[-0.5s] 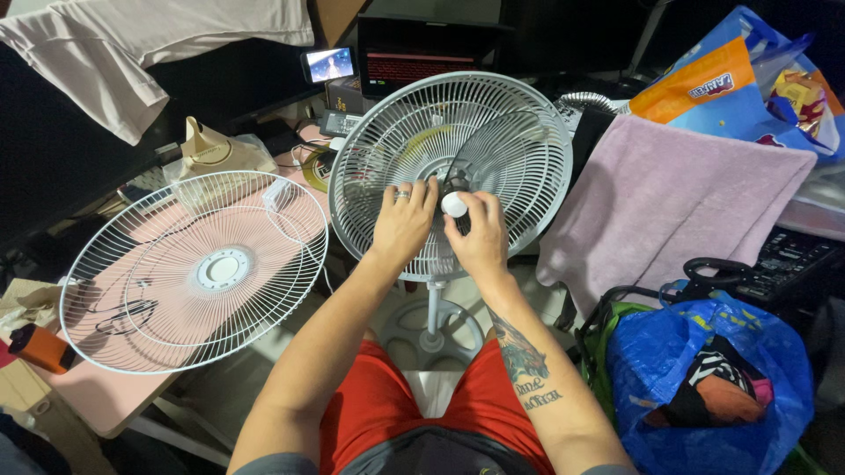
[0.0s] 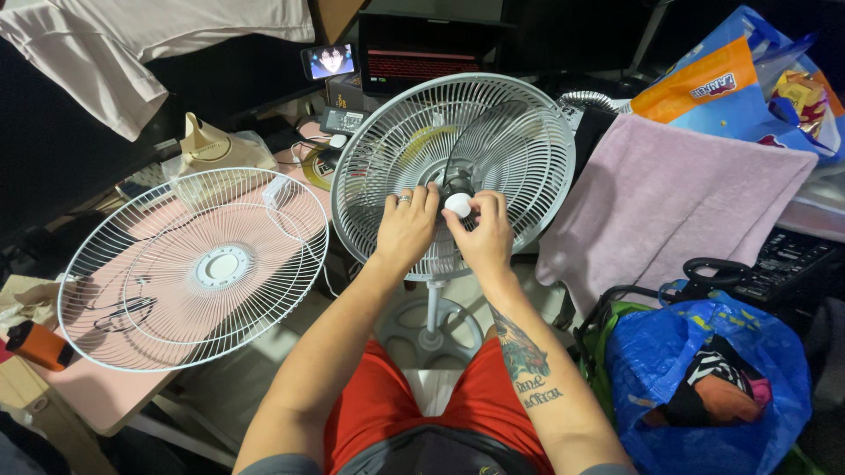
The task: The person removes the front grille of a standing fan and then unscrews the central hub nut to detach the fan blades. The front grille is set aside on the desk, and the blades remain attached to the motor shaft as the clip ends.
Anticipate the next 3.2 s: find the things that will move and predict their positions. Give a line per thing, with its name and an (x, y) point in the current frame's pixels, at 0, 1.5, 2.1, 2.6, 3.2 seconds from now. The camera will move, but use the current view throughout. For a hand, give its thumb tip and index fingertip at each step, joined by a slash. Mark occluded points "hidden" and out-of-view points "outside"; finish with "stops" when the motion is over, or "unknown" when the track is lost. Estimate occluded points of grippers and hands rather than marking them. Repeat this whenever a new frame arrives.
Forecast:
left hand: (430, 213)/(428, 183) (443, 203)/(453, 168) (429, 216)/(428, 183) (433, 235)/(426, 197) (437, 212)/(433, 181)

